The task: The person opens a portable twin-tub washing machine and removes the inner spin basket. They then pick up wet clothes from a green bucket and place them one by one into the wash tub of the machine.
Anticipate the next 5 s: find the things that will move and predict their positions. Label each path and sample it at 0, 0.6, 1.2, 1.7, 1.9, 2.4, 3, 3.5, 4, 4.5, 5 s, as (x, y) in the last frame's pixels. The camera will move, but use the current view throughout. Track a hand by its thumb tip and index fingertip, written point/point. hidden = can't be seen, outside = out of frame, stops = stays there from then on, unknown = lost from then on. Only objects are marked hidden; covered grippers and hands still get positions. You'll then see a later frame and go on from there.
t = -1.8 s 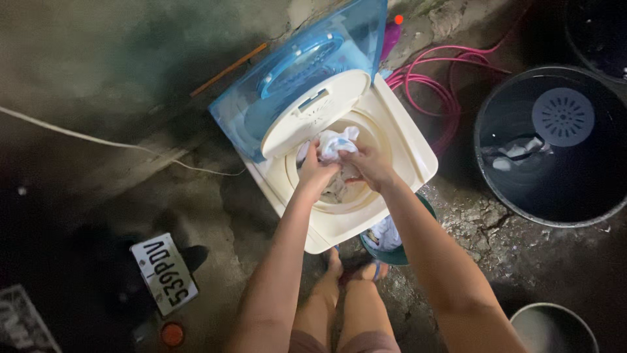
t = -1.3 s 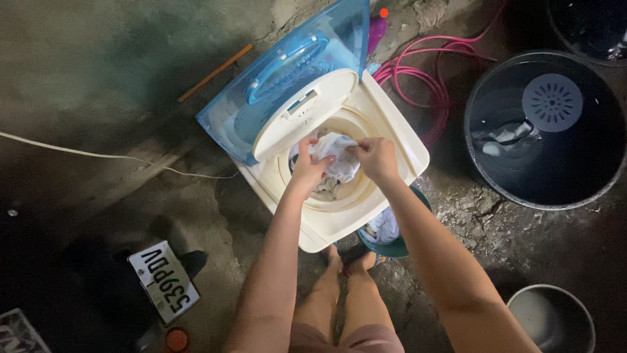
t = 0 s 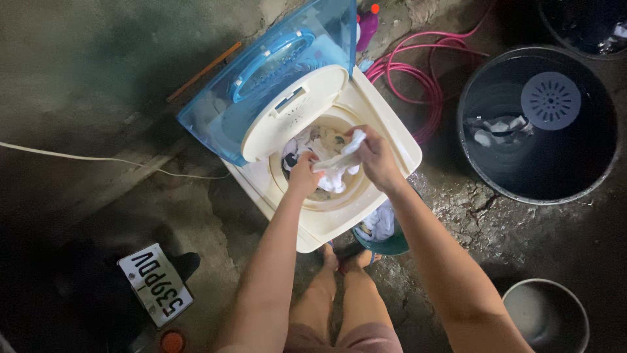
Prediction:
small white garment with blue marks: (337, 165) (328, 175) (322, 174) (317, 180) (319, 162) (315, 158) (322, 151) stops
plain white cloth: hidden hidden hidden hidden hidden hidden hidden hidden hidden (374, 220) (362, 225)
left hand: (322, 172)/(315, 158) (320, 159)/(318, 152) (298, 164)/(300, 159) (295, 172)/(294, 174) (304, 166)/(302, 167) (310, 167)/(307, 142) (314, 149)/(321, 150) (310, 153)/(302, 144) (406, 218)/(408, 210) (366, 236)/(368, 220) (357, 214)/(347, 210)
right hand: (357, 143)/(347, 135) (331, 165)/(331, 167) (339, 161)/(343, 163) (333, 181)/(334, 181) (334, 160)/(334, 161) (313, 159)/(313, 160) (339, 132)/(331, 133) (356, 163)/(348, 152) (428, 233)/(427, 219) (374, 231)/(377, 223) (376, 224)/(378, 217)

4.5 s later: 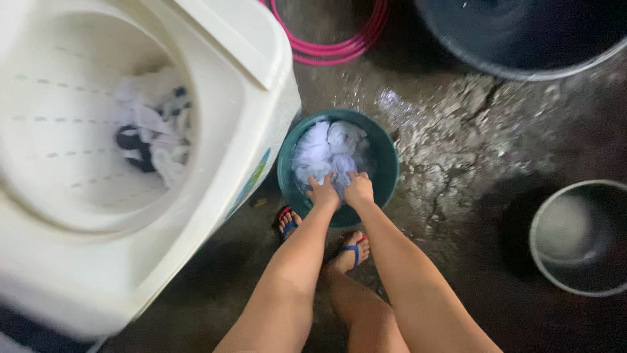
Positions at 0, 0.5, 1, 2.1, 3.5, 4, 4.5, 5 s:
plain white cloth: (341, 171) (331, 182) (342, 177) (110, 87) (150, 136) (157, 95) (135, 102) (179, 107)
left hand: (335, 198)/(332, 175) (319, 170)/(305, 169) (339, 203)/(330, 179) (114, 120)/(122, 113) outside outside/(54, 106) outside outside
right hand: (345, 187)/(347, 174) (348, 174)/(349, 163) (354, 196)/(356, 192) unknown

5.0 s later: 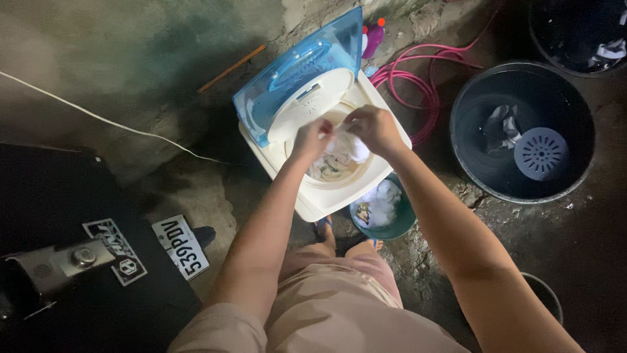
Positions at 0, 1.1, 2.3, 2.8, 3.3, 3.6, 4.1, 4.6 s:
plain white cloth: (348, 144) (316, 138) (316, 138) (316, 138) (316, 138) (316, 138) hidden hidden
small grey-white cloth: (389, 191) (389, 191) (375, 202) (378, 197) (390, 186) (360, 142) (327, 143) (325, 139)
left hand: (332, 138)/(330, 130) (349, 152)/(357, 149) (373, 198)/(373, 196) (374, 188)/(372, 185) (379, 172)/(388, 177) (353, 136)/(352, 129) (319, 155)/(309, 142) (308, 143)/(311, 131)
right hand: (349, 131)/(349, 120) (387, 160)/(384, 151) (372, 204)/(377, 192) (378, 203)/(386, 198) (392, 193)/(401, 185) (366, 151)/(378, 138) (348, 113)/(348, 109) (341, 113)/(342, 111)

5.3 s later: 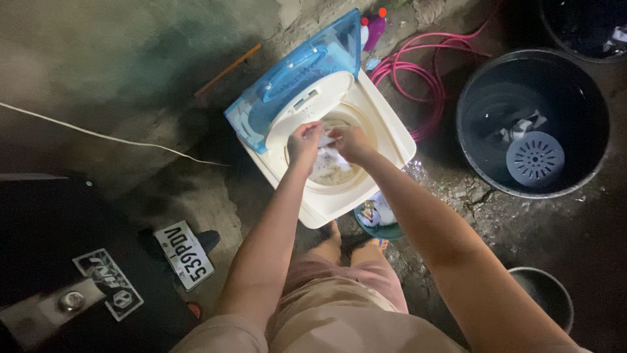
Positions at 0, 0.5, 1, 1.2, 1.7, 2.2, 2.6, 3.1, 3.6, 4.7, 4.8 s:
white shirt with colourful print: (370, 212) (370, 212) (370, 212) (370, 212) (366, 204) (360, 214) (368, 209) (390, 207) (419, 164) (357, 146) (347, 139)
left hand: (321, 125)/(320, 122) (306, 146)/(312, 134) (353, 164)/(365, 157) (387, 185)/(397, 179) (363, 209)/(362, 202) (356, 209)/(356, 208) (364, 213)/(363, 206) (381, 188)/(384, 192) (400, 157)/(410, 149) (341, 134)/(350, 121) (318, 127)/(322, 111)
right hand: (330, 145)/(329, 136) (340, 141)/(337, 135) (403, 155)/(396, 149) (426, 181)/(421, 177) (370, 214)/(370, 209) (362, 214)/(361, 208) (370, 212)/(371, 210) (396, 218)/(401, 213) (449, 177)/(456, 163) (370, 136)/(367, 121) (373, 136)/(368, 114)

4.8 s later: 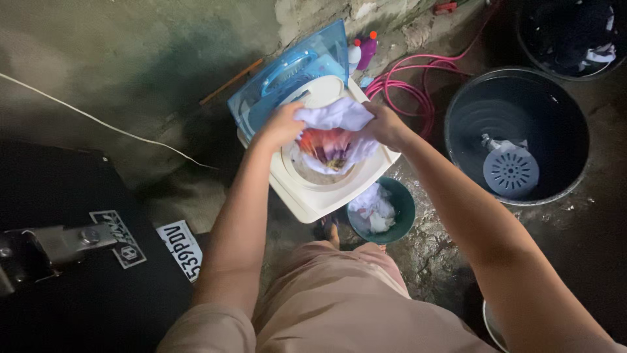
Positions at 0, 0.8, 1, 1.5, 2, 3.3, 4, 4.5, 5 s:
white shirt with colourful print: (334, 137) (328, 91) (329, 128) (326, 151) (326, 151) (326, 151) (326, 151) (326, 151) hidden
pale lavender-white garment: (364, 199) (364, 199) (364, 199) (364, 199) (364, 199) (368, 211) (408, 204) (435, 169) (361, 124)
left hand: (304, 123)/(309, 109) (303, 92)/(300, 79) (316, 133)/(317, 121) (325, 167)/(331, 162) (393, 206)/(398, 205) (359, 214)/(362, 201) (392, 201)/(393, 196) (430, 152)/(435, 151) (364, 144)/(347, 109)
right hand: (358, 133)/(353, 113) (352, 92)/(342, 71) (342, 133)/(335, 116) (367, 163)/(359, 159) (423, 211)/(422, 209) (370, 208)/(368, 206) (423, 213)/(421, 210) (439, 175)/(451, 145) (382, 109)/(384, 99)

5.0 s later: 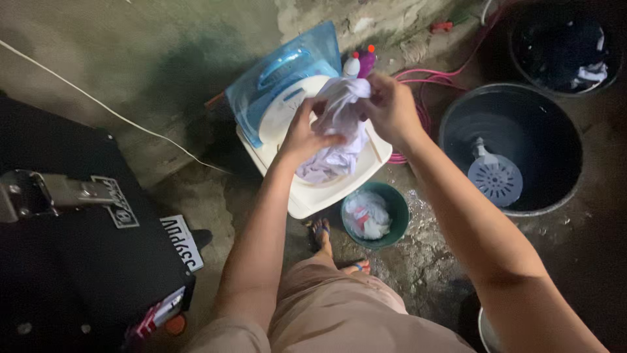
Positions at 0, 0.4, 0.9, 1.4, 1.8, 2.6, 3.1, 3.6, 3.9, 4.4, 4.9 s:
pale lavender-white garment: (339, 120) (314, 133) (321, 147) (318, 124) (324, 133) (316, 151) (312, 147) (307, 152) (308, 155) (302, 155) (302, 155)
left hand: (343, 140)/(326, 105) (308, 129)/(302, 122) (317, 146)/(303, 127) (323, 153)/(294, 120) (321, 144)/(314, 130) (317, 163)/(301, 141) (307, 160)/(303, 156) (304, 169)/(302, 151) (307, 179)/(300, 153) (337, 162)/(337, 149) (369, 230)/(372, 222)
right hand: (359, 103)/(361, 93) (333, 124)/(342, 106) (335, 129)/(336, 135) (322, 83)/(314, 92) (335, 108)/(333, 115) (317, 160)/(327, 137) (325, 156)/(325, 139) (323, 164)/(325, 145) (325, 166)/(326, 145) (361, 171)/(369, 157) (384, 236)/(388, 226)

